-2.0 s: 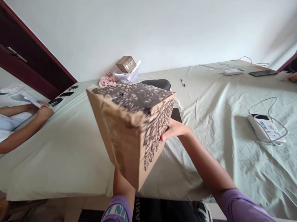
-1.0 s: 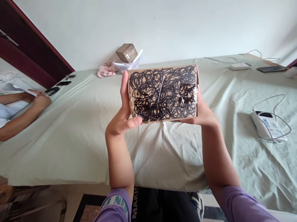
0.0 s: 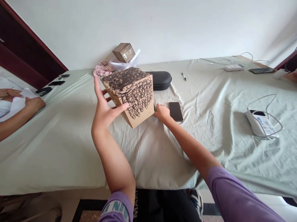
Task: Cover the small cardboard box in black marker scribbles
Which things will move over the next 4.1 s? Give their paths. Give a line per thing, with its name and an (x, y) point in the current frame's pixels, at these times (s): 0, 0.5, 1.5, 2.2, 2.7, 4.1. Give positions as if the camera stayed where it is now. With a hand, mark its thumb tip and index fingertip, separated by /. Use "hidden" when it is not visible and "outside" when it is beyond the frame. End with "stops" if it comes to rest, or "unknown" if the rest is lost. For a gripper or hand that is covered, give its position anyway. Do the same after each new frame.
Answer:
small scribbled cardboard box: (130, 96) (125, 93) (146, 113) (128, 106) (130, 107) (130, 107)
black marker: (155, 108) (164, 98) (163, 114) (160, 107) (166, 98) (166, 93)
black marker cap: hidden hidden hidden (149, 107) (157, 95) (156, 88)
left hand: (128, 106)/(96, 76) (112, 97)/(95, 84) (134, 104)/(130, 96) (120, 118)/(112, 96) (123, 103)/(120, 89) (123, 101)/(104, 84)
right hand: (154, 110)/(156, 109) (163, 105)/(161, 100) (151, 115)/(155, 119) (155, 107)/(153, 104) (156, 98)/(157, 93) (159, 96)/(161, 91)

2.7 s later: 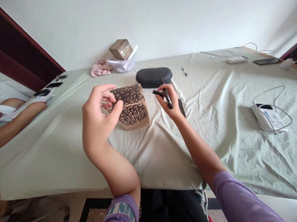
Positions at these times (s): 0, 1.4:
black marker cap: (158, 93) (156, 85)
left hand: (122, 103)/(118, 88) (122, 101)/(101, 83)

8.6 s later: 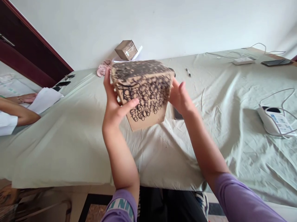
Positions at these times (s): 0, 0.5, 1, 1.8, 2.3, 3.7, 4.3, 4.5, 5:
small scribbled cardboard box: (143, 93) (121, 89) (120, 92) (122, 94) (122, 93) (141, 106) (139, 105) (138, 105) (137, 101)
black marker: (161, 109) (161, 106) (165, 105) (170, 102) (171, 102) (166, 108) (160, 113) (162, 112) (174, 94)
black marker cap: hidden (158, 106) (158, 105) (165, 106) (164, 106) hidden (168, 113) stops
left hand: (136, 104)/(110, 68) (114, 92)/(89, 80) (109, 91)/(94, 84) (111, 90)/(100, 83) (113, 90)/(98, 82) (136, 99)/(122, 89) (133, 99)/(122, 89) (132, 99)/(121, 90) (137, 106)/(117, 84)
right hand: (171, 86)/(162, 73) (161, 110)/(157, 107) (164, 107)/(160, 105) (166, 101)/(165, 104) (167, 102)/(165, 104) (152, 106)/(153, 107) (151, 111)/(152, 113) (152, 109)/(153, 111) (163, 91)/(163, 95)

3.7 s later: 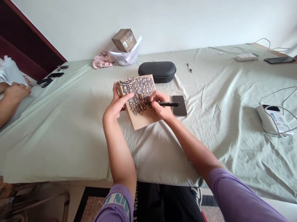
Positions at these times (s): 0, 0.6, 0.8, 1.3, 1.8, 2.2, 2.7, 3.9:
small scribbled cardboard box: (139, 101) (137, 100) (136, 100) (135, 95) (142, 96) stops
black marker: (166, 104) (160, 109) (161, 108) (176, 89) (162, 102) (180, 87) (201, 82) (179, 82)
black marker cap: hidden (168, 109) (168, 109) (168, 109) (162, 97) (158, 87) (148, 88) (169, 81)
left hand: (134, 93)/(119, 82) (131, 94)/(119, 83) (130, 93)/(119, 83) (135, 101)/(113, 77) (129, 95)/(115, 75) (153, 99)/(149, 82) (148, 93)/(147, 86) (132, 96)/(116, 73)
right hand: (151, 102)/(152, 103) (150, 106)/(151, 109) (150, 104)/(152, 107) (163, 86)/(163, 89) (163, 104)/(161, 97) (155, 87)/(171, 71) (186, 70)/(184, 80) (170, 86)/(171, 82)

